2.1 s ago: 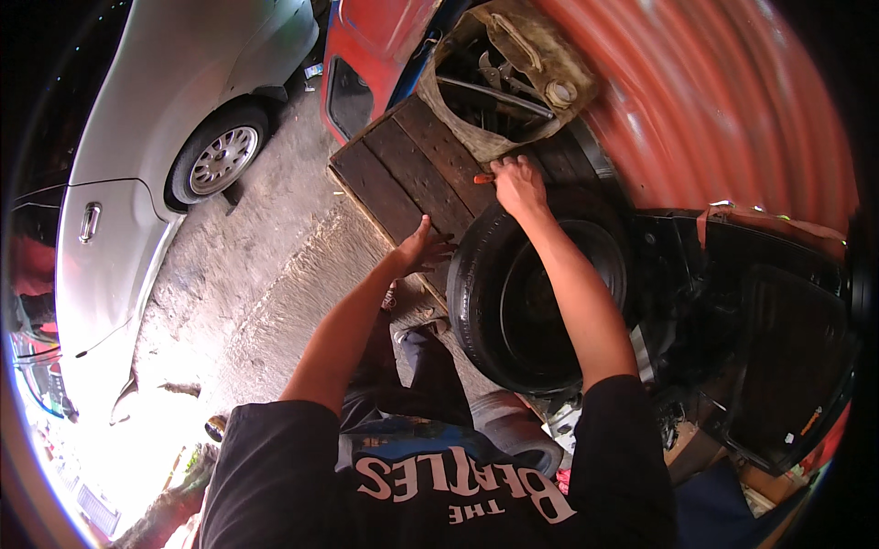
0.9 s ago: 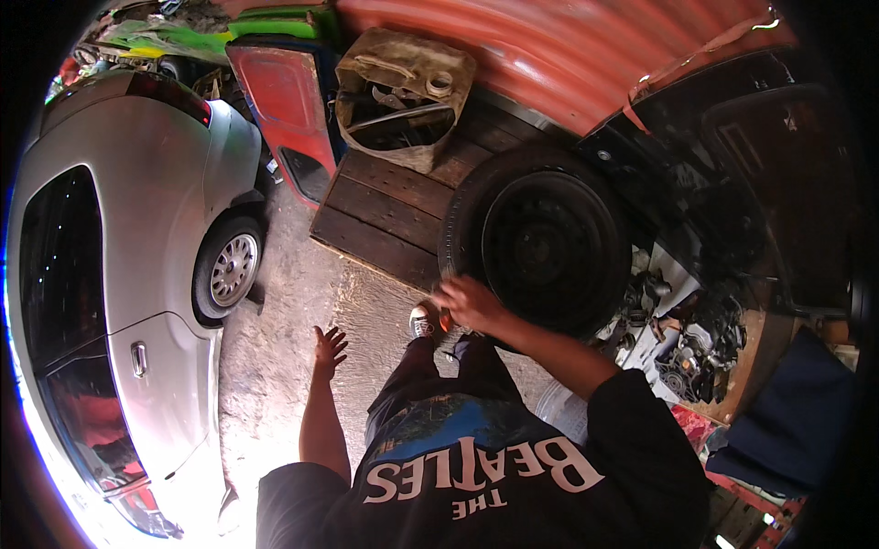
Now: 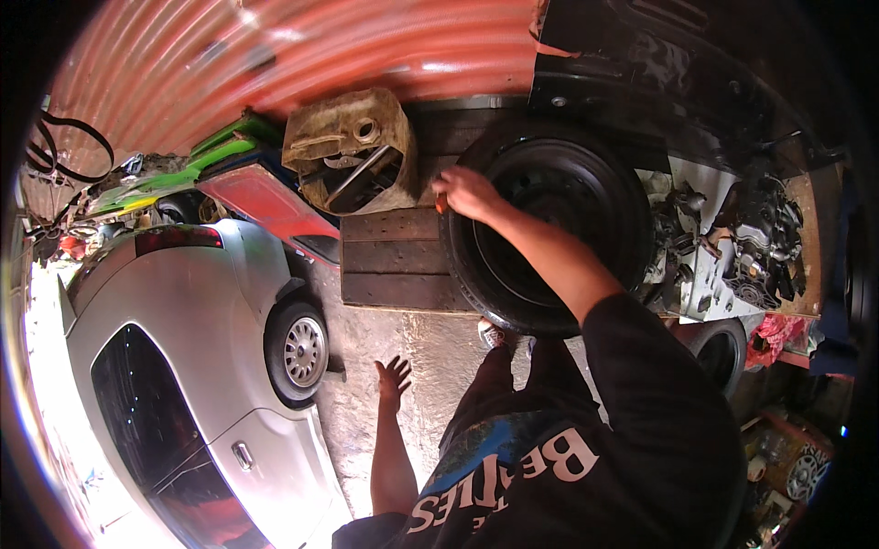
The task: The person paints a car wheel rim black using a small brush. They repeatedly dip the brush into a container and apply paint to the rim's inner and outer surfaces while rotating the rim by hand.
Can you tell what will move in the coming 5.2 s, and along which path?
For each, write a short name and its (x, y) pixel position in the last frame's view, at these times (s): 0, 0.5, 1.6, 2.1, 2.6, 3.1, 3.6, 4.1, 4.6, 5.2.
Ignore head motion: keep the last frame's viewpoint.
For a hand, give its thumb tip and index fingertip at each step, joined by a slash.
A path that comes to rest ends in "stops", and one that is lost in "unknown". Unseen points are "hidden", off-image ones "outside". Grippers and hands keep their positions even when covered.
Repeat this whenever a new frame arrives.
small paintbrush with orange handle: (441, 196) (462, 232) (597, 141) (590, 143) (605, 132) (602, 147) (647, 176) (652, 198) (587, 156) (593, 184)
left hand: (378, 356)/(401, 352) (410, 260)/(431, 256) (434, 223)/(435, 236) (433, 223)/(434, 238) (431, 221)/(433, 236) (453, 171)/(442, 176) (451, 168)/(437, 176) stops
right hand: (445, 198)/(444, 192) (454, 244)/(458, 236) (584, 133)/(593, 135) (586, 136)/(595, 134) (594, 128)/(600, 133) (598, 150)/(597, 141) (637, 187)/(636, 177) (640, 197)/(640, 192) (575, 160)/(570, 146) (593, 183)/(576, 165)

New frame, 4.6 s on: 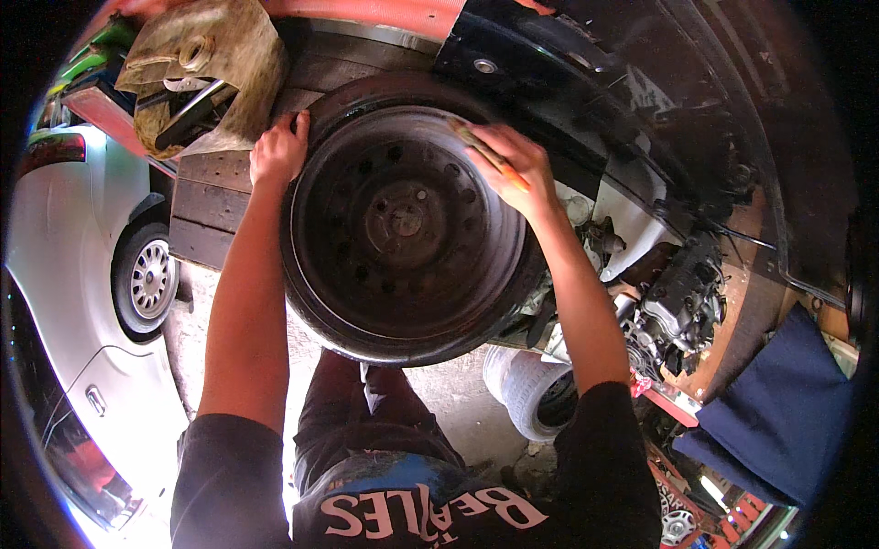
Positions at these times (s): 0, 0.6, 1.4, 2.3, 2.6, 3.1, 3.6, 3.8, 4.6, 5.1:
small paintbrush with orange handle: (489, 154) (484, 188) (487, 163) (397, 167) (430, 171) (354, 187) (351, 202) (379, 191) (334, 230) (332, 224)
right hand: (469, 153)/(470, 132) (486, 186)/(470, 157) (478, 143)/(498, 136) (397, 130)/(411, 129) (426, 139)/(439, 135) (340, 173)/(346, 161) (331, 184)/(340, 170) (354, 172)/(362, 161) (313, 216)/(316, 201) (310, 210)/(313, 199)

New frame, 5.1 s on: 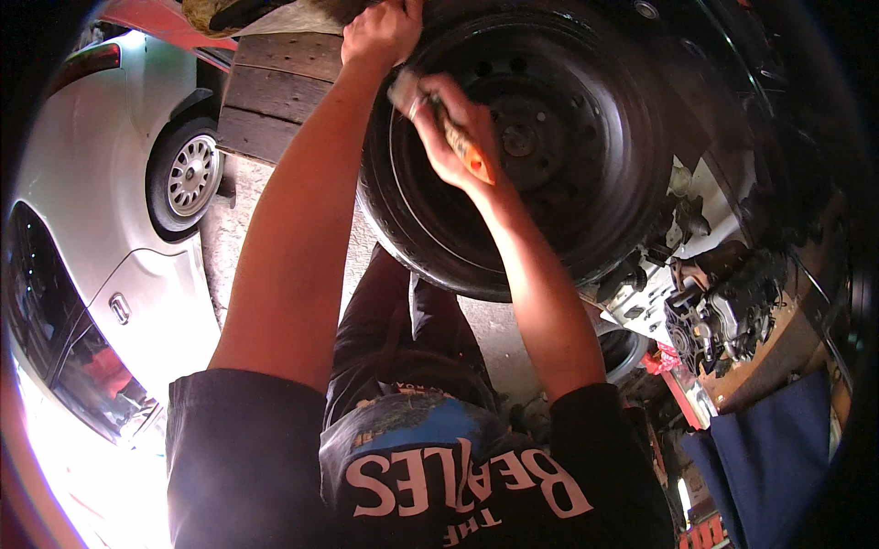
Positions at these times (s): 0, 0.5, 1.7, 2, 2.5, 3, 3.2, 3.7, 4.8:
small paintbrush with orange handle: (444, 126) (453, 140) (499, 234) (600, 227) (591, 232) (583, 231) (632, 200) (638, 183) (540, 221)
right hand: (418, 105)/(423, 94) (416, 128)/(418, 114) (466, 224)/(467, 223) (577, 220)/(582, 218) (577, 233)/(583, 217) (561, 238)/(573, 229) (618, 203)/(627, 187) (627, 184)/(633, 168) (537, 220)/(543, 218)

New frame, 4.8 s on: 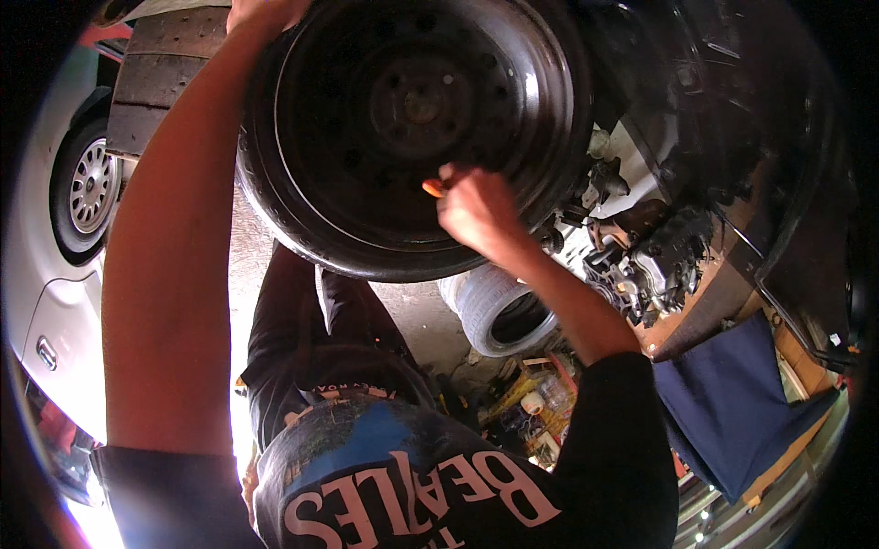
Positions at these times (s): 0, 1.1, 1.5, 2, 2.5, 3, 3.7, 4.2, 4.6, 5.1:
small paintbrush with orange handle: (448, 191) (416, 180) (512, 88) (545, 136) (473, 91) (401, 65) (431, 67) (367, 102) (454, 57) (441, 111)
right hand: (445, 190)/(451, 187) (380, 189)/(384, 190) (520, 74)/(508, 57) (537, 121)/(555, 119) (475, 62)/(475, 63) (375, 33)/(378, 33) (401, 50)/(409, 42) (333, 96)/(343, 83) (436, 32)/(453, 32) (398, 114)/(404, 93)

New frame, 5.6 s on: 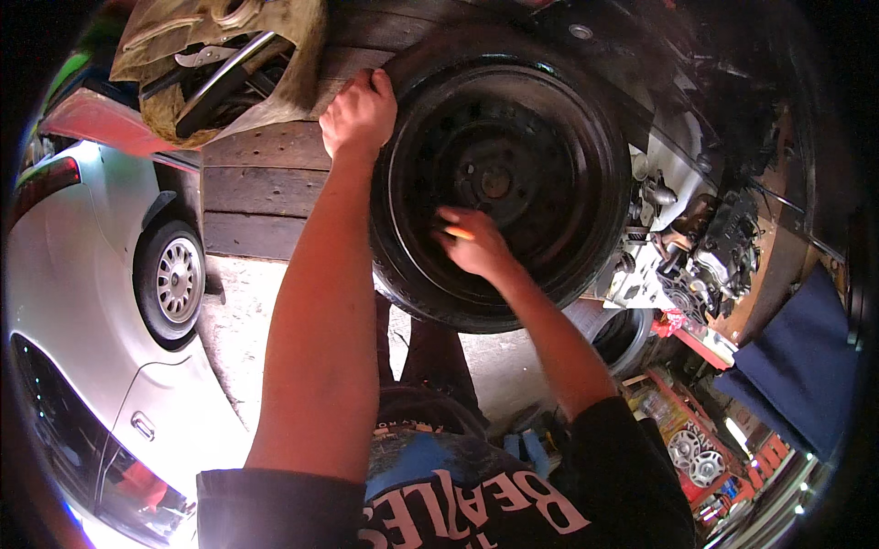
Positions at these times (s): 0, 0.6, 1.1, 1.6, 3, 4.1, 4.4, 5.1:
small paintbrush with orange handle: (452, 229) (473, 239) (545, 150) (534, 127) (431, 200) (705, 264) (710, 247) (698, 230)
small plastic paint cup: (639, 165) (639, 165) (639, 165) (639, 165) (639, 165) (641, 177) (694, 222) (710, 237)
left hand: (377, 72)/(366, 85) (372, 73)/(361, 83) (384, 72)/(373, 83) (382, 73)/(371, 84) (338, 71)/(325, 70) (618, 188)/(636, 154) (665, 229)/(692, 178) (675, 245)/(713, 191)
right hand: (437, 233)/(438, 213) (449, 246)/(449, 228) (516, 148)/(520, 140) (513, 129)/(515, 120) (425, 191)/(430, 178) (706, 258)/(704, 249) (708, 244)/(713, 233) (689, 239)/(698, 224)

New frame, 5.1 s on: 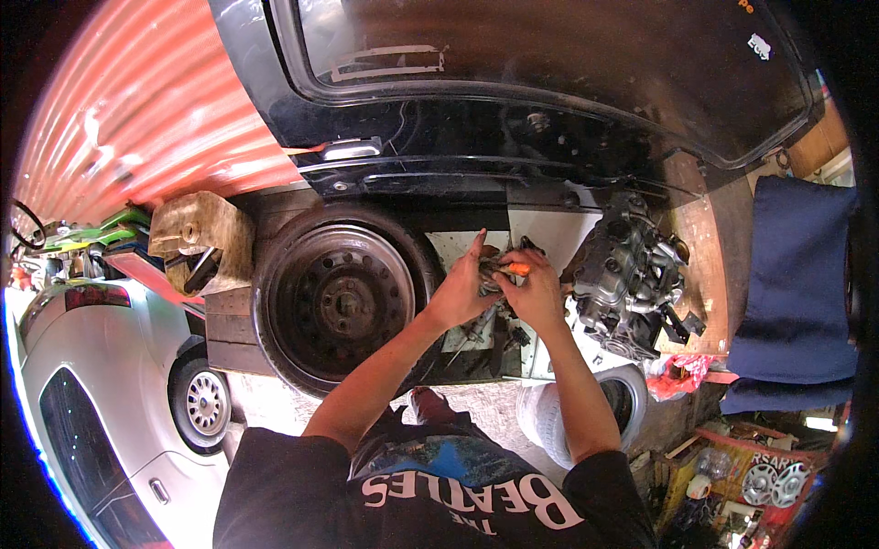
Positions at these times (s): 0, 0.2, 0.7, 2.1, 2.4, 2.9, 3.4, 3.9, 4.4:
small paintbrush with orange handle: (505, 268) (510, 268) (519, 265) (525, 283) (532, 284) (544, 276) (548, 274) (544, 303) (553, 290)
small plastic paint cup: (486, 268) (495, 268) (498, 265) (494, 276) (498, 278) (502, 269) (501, 267) (487, 257) (465, 247)
left hand: (496, 295)/(481, 227) (503, 295)/(491, 228) (501, 290)/(489, 223) (498, 296)/(478, 234) (502, 298)/(482, 235) (503, 294)/(486, 231) (502, 291)/(483, 230) (492, 278)/(475, 222) (465, 264)/(467, 233)
right hand: (496, 281)/(502, 263) (503, 279)/(511, 263) (510, 269)/(521, 260) (519, 286)/(526, 275) (523, 289)/(530, 280) (538, 279)/(545, 275) (545, 276)/(552, 272) (557, 297)/(550, 297) (563, 299)/(547, 295)

